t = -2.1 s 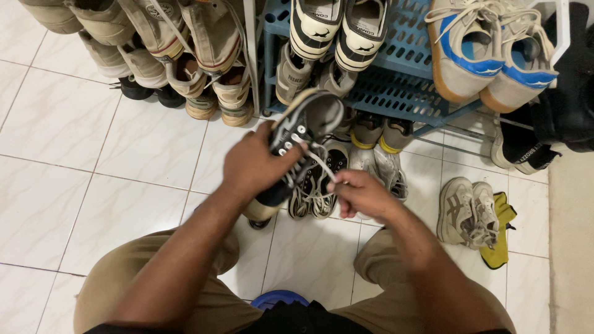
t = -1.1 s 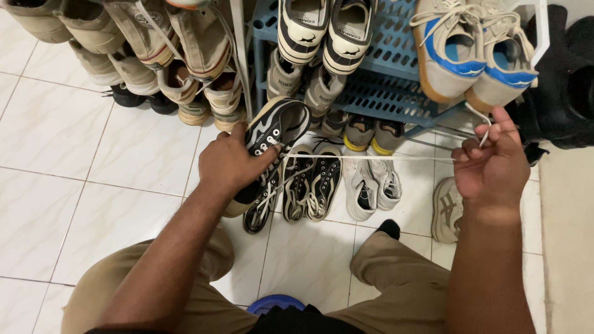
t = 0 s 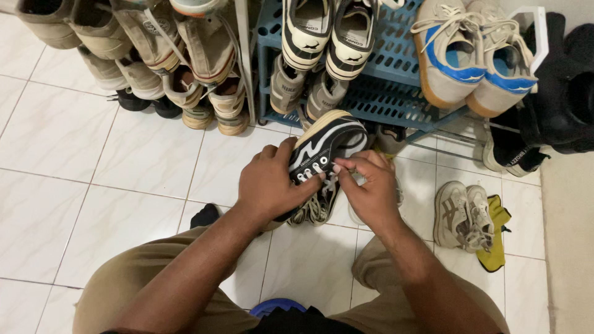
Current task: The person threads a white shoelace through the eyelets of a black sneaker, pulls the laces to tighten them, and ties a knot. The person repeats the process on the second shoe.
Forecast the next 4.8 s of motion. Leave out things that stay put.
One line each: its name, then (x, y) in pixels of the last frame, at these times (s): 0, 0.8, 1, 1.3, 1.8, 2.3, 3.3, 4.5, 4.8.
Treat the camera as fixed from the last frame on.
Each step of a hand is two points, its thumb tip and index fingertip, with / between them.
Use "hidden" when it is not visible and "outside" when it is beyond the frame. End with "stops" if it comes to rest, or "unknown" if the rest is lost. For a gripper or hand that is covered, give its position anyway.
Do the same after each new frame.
black sneaker with white laces: (314, 160) (310, 167) (311, 170) (313, 177) (303, 205) (302, 208) (302, 213) (331, 181) (340, 211)
white shoelace: (320, 171) (321, 174) (317, 176) (326, 171) (318, 198) (319, 203) (323, 198) (334, 167) (341, 181)
left hand: (319, 179)/(291, 138) (316, 185)/(292, 155) (315, 188)/(291, 158) (317, 191)/(294, 165) (315, 204)/(295, 187) (312, 213)/(300, 189) (310, 216)/(303, 186) (322, 185)/(308, 157) (332, 192)/(320, 168)
right hand: (338, 170)/(338, 164) (333, 172)/(337, 159) (330, 174)/(323, 163) (370, 148)/(364, 142) (382, 146)/(379, 129) (342, 193)/(342, 188) (355, 176)/(356, 168) (347, 192)/(366, 179) (346, 229)/(344, 204)

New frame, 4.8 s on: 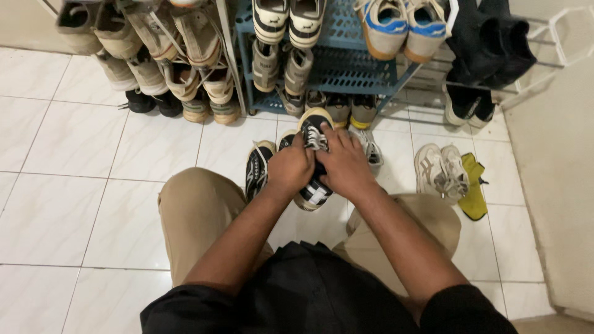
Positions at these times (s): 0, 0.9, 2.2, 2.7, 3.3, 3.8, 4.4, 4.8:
black sneaker with white laces: (315, 158) (320, 150) (301, 166) (303, 180) (305, 171) stops
white shoelace: (316, 139) (322, 134) (300, 159) (303, 176) (304, 170) (312, 162) stops
left hand: (309, 149)/(299, 134) (311, 146)/(313, 127) (297, 166)/(287, 156) (299, 186)/(291, 178) (294, 168)/(291, 177) (309, 158)/(310, 160) (309, 158)/(311, 165) (308, 163)/(308, 171)
right hand: (324, 179)/(320, 156) (326, 147)/(327, 144) (309, 182)/(320, 185) (312, 190)/(321, 197) (330, 154)/(331, 163) (319, 167)/(321, 167) (315, 167)/(316, 160) (323, 161)/(325, 156)

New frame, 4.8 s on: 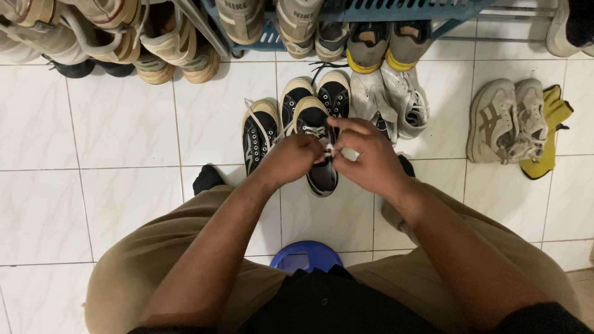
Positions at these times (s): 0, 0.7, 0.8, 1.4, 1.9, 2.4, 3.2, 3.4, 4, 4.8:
white shoelace: (325, 146) (322, 143) (323, 144) (320, 151) (318, 155) (319, 157) (322, 150) (324, 151) (323, 148) (320, 146)
left hand: (317, 149)/(318, 156) (319, 144)/(321, 154) (318, 142)/(321, 151) (264, 152)/(255, 154) (291, 163)/(283, 139) (309, 168)/(307, 167) (319, 136)/(325, 144) (317, 136)/(324, 143) (331, 156)/(336, 148) (326, 153)/(320, 159)
right hand: (340, 158)/(343, 153) (338, 141)/(339, 138) (330, 151)/(328, 143) (402, 143)/(409, 145) (352, 159)/(351, 142) (337, 164)/(340, 159) (334, 149)/(337, 155) (340, 146)/(340, 150) (333, 150)/(333, 152) (329, 150)/(328, 144)

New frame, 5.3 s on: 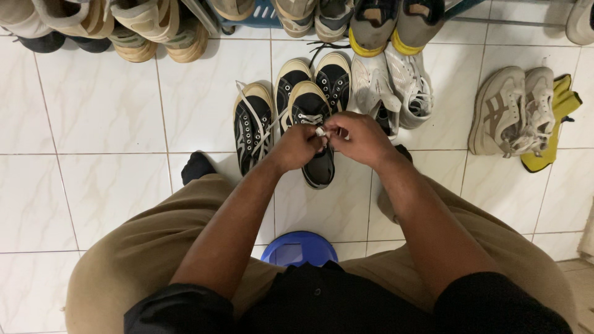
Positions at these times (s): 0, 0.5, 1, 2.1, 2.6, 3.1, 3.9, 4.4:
left hand: (325, 139)/(320, 147) (322, 144)/(317, 153) (326, 138)/(321, 145) (319, 135)/(318, 123) (314, 135)/(308, 123) (314, 142)/(309, 123) (290, 150)/(282, 150) (279, 150)/(278, 147)
right hand: (331, 137)/(327, 126) (330, 140)/(334, 138) (331, 136)/(329, 123) (322, 137)/(326, 135) (324, 139)/(323, 135) (328, 124)/(330, 120) (350, 121)/(350, 125) (349, 123)/(351, 129)

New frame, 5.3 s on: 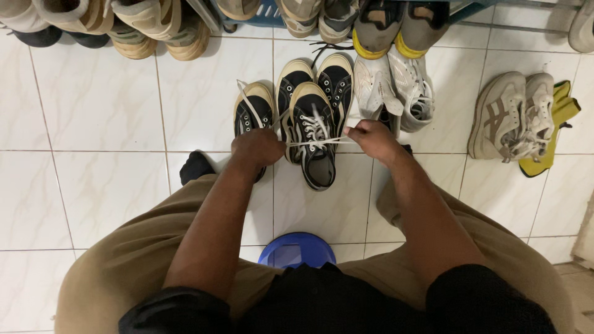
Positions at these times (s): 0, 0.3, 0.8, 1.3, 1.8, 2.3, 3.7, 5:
left hand: (279, 145)/(273, 145) (278, 146)/(271, 144) (281, 149)/(277, 143) (302, 155)/(294, 140) (304, 142)/(304, 143) (324, 148)/(331, 154) (307, 149)/(304, 156) (290, 142)/(286, 142)
right hand: (345, 129)/(351, 135) (347, 132)/(356, 140) (350, 122)/(352, 130) (352, 112)/(352, 114) (351, 112)/(351, 115) (324, 136)/(324, 141) (317, 157)/(316, 150) (350, 137)/(356, 139)

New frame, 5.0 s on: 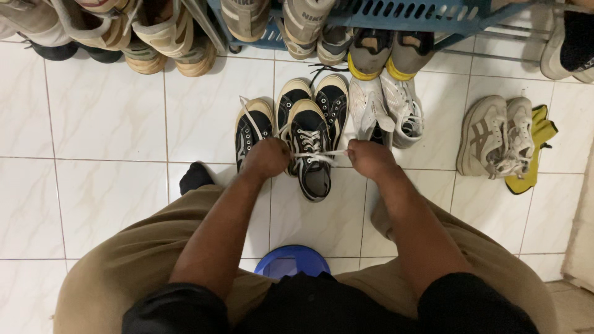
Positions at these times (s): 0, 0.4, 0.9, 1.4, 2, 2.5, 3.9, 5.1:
black sneaker with white laces: (310, 149) (310, 149) (308, 173) (313, 198) (381, 115) (343, 132) (403, 46) (446, 2)
white shoelace: (313, 154) (311, 149) (311, 166) (308, 180) (398, 91) (354, 113) (416, 20) hidden
left hand: (289, 154)/(285, 154) (281, 145)/(277, 143) (298, 150)/(284, 137) (263, 193)/(245, 170) (254, 153)/(231, 130) (241, 154)/(220, 137) (260, 148)/(246, 139) (265, 136)/(248, 127)
right hand: (346, 151)/(351, 153) (352, 145)/(359, 142) (324, 198)/(333, 197) (337, 209)/(346, 211) (394, 160)/(394, 170) (356, 163)/(359, 171) (422, 80)/(419, 94) (430, 49)/(464, 17)

